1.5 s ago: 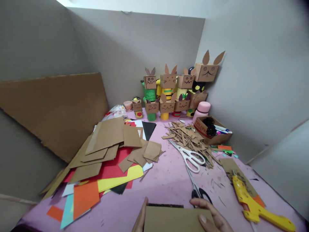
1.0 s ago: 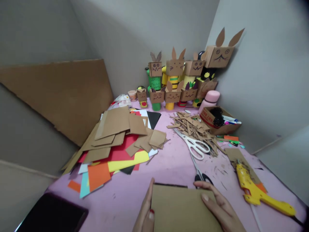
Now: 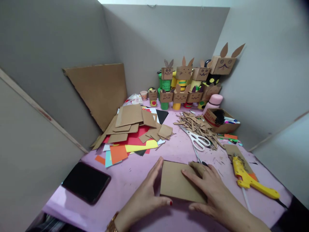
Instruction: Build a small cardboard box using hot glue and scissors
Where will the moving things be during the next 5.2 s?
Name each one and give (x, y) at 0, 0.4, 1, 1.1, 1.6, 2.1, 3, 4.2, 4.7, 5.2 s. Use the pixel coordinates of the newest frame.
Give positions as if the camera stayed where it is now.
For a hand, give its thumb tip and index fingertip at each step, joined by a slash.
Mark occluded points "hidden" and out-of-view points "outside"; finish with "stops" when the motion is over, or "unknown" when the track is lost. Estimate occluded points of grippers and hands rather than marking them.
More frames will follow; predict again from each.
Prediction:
small cardboard box: (181, 182) (180, 181) (178, 180) (177, 178) (176, 174) (175, 177) (178, 178) (176, 183) stops
left hand: (171, 202)/(161, 160) (173, 202)/(166, 162) (169, 195)/(161, 159) (166, 191)/(162, 160) (166, 184)/(163, 158) (172, 194)/(160, 157) (172, 201)/(160, 155) unknown
right hand: (188, 204)/(181, 172) (188, 204)/(179, 173) (188, 185)/(176, 173) (188, 185)/(176, 173) (184, 180)/(176, 172) (183, 189)/(174, 170) (189, 206)/(177, 173) (187, 190)/(175, 183) unknown

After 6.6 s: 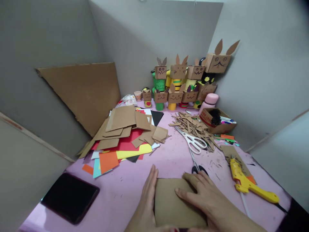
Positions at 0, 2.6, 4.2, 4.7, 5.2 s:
rectangular cardboard sheet: (108, 144) (108, 144) (111, 138) (109, 147) (179, 177)

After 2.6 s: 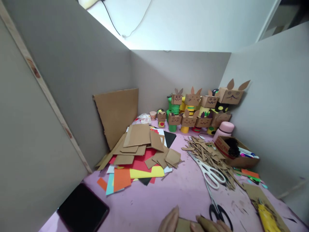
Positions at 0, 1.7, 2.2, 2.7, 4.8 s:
rectangular cardboard sheet: (124, 160) (129, 153) (130, 162) (198, 210) outside

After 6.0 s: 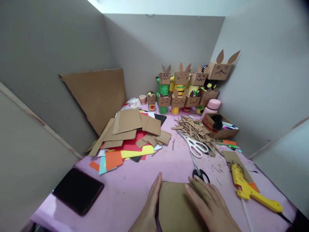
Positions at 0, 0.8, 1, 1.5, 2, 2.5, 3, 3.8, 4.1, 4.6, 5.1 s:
small cardboard box: (158, 213) (160, 206) (161, 208) (160, 212) (159, 207) (185, 223) (187, 208) (180, 212) (181, 209) stops
rectangular cardboard sheet: (183, 208) (191, 198) (192, 201) (191, 206) (183, 203) (194, 225) outside outside hidden hidden hidden
left hand: outside/(160, 178) (170, 230)/(163, 180) outside/(165, 180) outside/(161, 179) outside/(161, 177) outside/(157, 159) (183, 224)/(173, 177) (159, 204)/(161, 179) (161, 210)/(162, 180) (151, 208)/(154, 181) (142, 200)/(150, 184)
right hand: outside/(187, 190) (186, 216)/(176, 193) (185, 222)/(174, 194) outside/(173, 196) outside/(170, 192) outside/(184, 182) (201, 201)/(173, 203) (203, 213)/(192, 183) (206, 209)/(191, 181) (209, 200)/(191, 183) (206, 199)/(199, 177)

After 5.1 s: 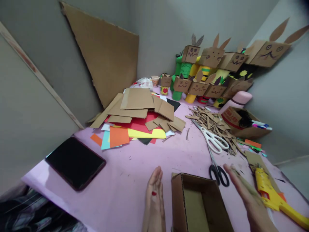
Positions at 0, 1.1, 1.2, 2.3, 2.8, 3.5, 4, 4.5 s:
left hand: (150, 186)/(157, 170) (155, 187)/(163, 171) (156, 187)/(162, 170) unknown
right hand: (233, 199)/(221, 172) (227, 213)/(220, 168) (249, 211)/(232, 168) (268, 222)/(240, 194) (271, 225)/(244, 198) (261, 217)/(230, 184) (238, 193)/(212, 169) (224, 188)/(210, 168)

